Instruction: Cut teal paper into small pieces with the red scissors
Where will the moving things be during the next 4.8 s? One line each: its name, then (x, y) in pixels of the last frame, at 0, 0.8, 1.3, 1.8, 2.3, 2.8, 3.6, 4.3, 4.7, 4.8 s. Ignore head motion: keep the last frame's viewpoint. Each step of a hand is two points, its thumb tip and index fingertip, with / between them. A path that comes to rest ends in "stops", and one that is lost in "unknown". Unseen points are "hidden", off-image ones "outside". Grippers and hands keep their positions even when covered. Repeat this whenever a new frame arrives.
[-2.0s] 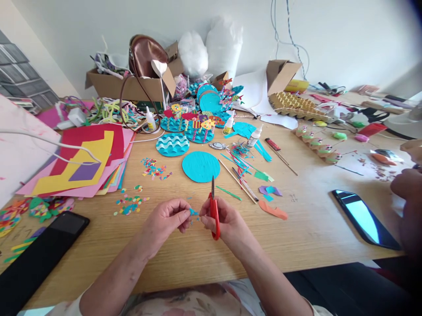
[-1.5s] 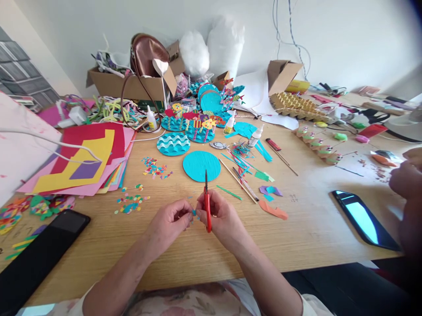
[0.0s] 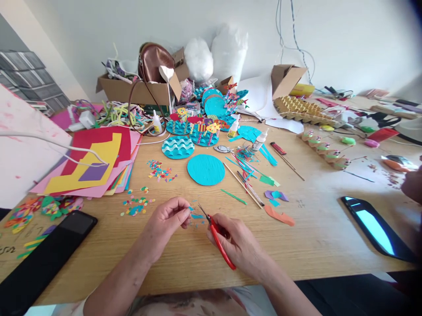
red scissors: (215, 233) (214, 236) (213, 237) (223, 230) (233, 228) (233, 227) (235, 231) (222, 219) (219, 202) (221, 201)
small teal paper piece: (198, 217) (198, 217) (198, 217) (198, 217) (198, 217) (198, 217) (199, 218) (203, 203) (205, 213) (205, 212)
left hand: (191, 210)/(190, 217) (193, 213)/(194, 216) (194, 214)/(193, 219) (187, 205)/(186, 208) (163, 176)/(162, 180) (165, 169)/(164, 171) (191, 214)/(194, 219) (201, 208)/(198, 205) (202, 217)/(203, 218) (199, 218)/(201, 217)
right hand: (208, 230)/(217, 240) (209, 234)/(219, 244) (212, 235)/(219, 245) (216, 226)/(227, 240) (225, 224)/(232, 237) (226, 221)/(233, 234) (227, 227)/(235, 239) (210, 222)/(214, 222) (204, 209)/(210, 201) (206, 208)/(211, 201)

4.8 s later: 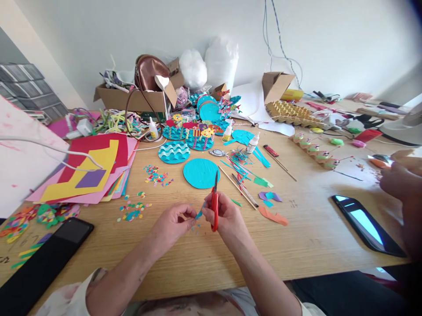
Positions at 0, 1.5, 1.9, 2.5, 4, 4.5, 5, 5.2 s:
red scissors: (215, 203) (205, 238) (206, 238) (208, 239) (206, 211) (208, 210) (206, 224) (209, 237)
small teal paper piece: (199, 214) (191, 204) (191, 205) (188, 211) (192, 216) (193, 216) (189, 210) (187, 210)
left hand: (195, 221)/(196, 220) (192, 209)/(191, 214) (193, 211)/(192, 214) (189, 213)/(188, 216) (192, 213)/(193, 215) (193, 215)/(193, 211) (190, 213)/(187, 220) (188, 211)/(185, 218)
right hand: (200, 210)/(206, 203) (198, 231)/(205, 244) (198, 231)/(206, 245) (199, 235)/(210, 250) (194, 218)/(197, 213) (193, 218)/(199, 212) (195, 221)/(200, 228) (201, 232)/(208, 245)

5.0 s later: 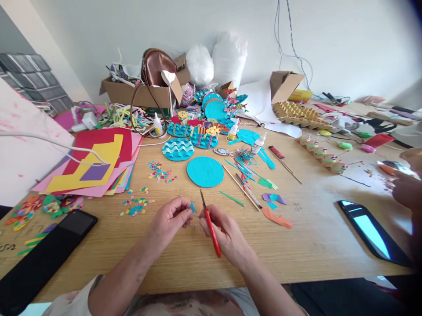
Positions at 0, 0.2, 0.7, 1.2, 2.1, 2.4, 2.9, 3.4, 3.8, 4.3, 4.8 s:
red scissors: (210, 223) (212, 235) (210, 239) (209, 241) (207, 212) (210, 209) (210, 211) (208, 241) (208, 240) (213, 236) (202, 212)
left hand: (194, 210)/(191, 218) (192, 208)/(189, 216) (194, 211)/(192, 217) (194, 213)/(191, 219) (195, 221)/(192, 226) (193, 211)/(194, 222) (193, 214)/(191, 223) (193, 213)/(191, 220) (195, 214)/(192, 221) (194, 215)/(190, 223) (196, 223)/(197, 228)
right hand: (199, 219)/(203, 226) (205, 231)/(211, 243) (201, 235)/(210, 246) (201, 235)/(211, 248) (198, 220)/(200, 215) (197, 217)/(202, 211) (197, 214)/(201, 215) (199, 236)/(204, 250) (199, 235)/(204, 250) (202, 232)/(206, 245) (198, 218)/(198, 215)

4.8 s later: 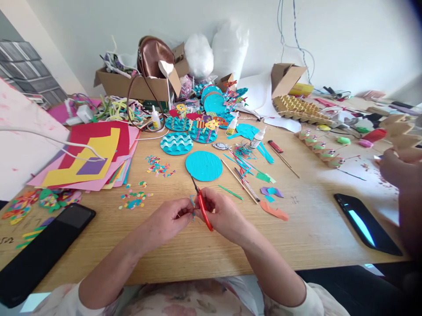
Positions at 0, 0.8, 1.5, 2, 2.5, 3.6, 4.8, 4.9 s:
red scissors: (201, 205) (203, 206) (211, 203) (209, 217) (208, 230) (205, 228) (210, 204) (208, 205)
left hand: (195, 215)/(195, 220) (192, 212)/(193, 215) (193, 206)/(192, 206) (193, 206)/(190, 210) (192, 204)/(191, 207) (194, 207)/(193, 209) (190, 207)/(195, 210) (191, 207)/(197, 212)
right hand: (197, 211)/(197, 208) (195, 211)/(196, 208) (196, 211)/(202, 205) (199, 214)/(205, 224) (199, 227)/(207, 234) (203, 225)/(209, 232) (200, 202)/(202, 206) (200, 203)/(200, 208)

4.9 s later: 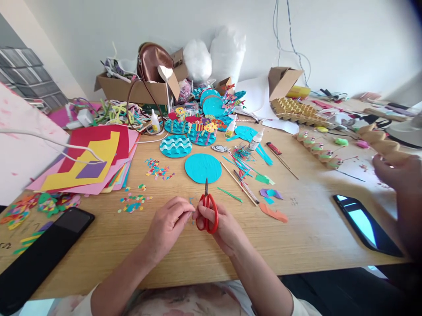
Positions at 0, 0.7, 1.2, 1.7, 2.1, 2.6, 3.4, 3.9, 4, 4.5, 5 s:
red scissors: (207, 208) (207, 209) (206, 211) (222, 222) (231, 226) (237, 227) (262, 234) stops
left hand: (190, 210)/(196, 215) (191, 217)/(200, 219) (194, 215)/(192, 220) (160, 185)/(159, 187) (157, 170)/(159, 173) (157, 166)/(158, 170) (182, 210)/(194, 202) (172, 219)/(189, 206) (168, 224)/(187, 209) (174, 213)/(187, 196) (175, 191)/(182, 183)
right hand: (199, 206)/(199, 211) (198, 216)/(200, 209) (198, 216)/(200, 214) (223, 222)/(224, 229) (232, 225)/(232, 233) (239, 227)/(240, 234) (265, 232)/(265, 236) (216, 237)/(217, 212) (211, 236)/(214, 211) (194, 211)/(196, 192) (182, 249)/(178, 222)

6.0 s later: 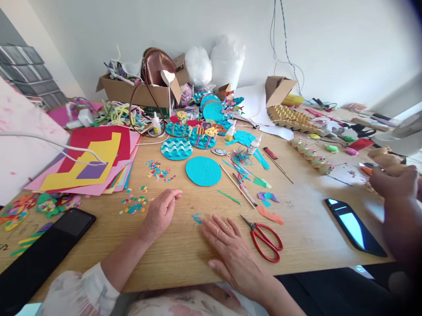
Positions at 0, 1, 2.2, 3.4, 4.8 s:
right hand: (207, 265)/(199, 230) (212, 256)/(204, 226) (199, 225)/(198, 214) (204, 212)/(202, 216) (247, 155)/(249, 154)

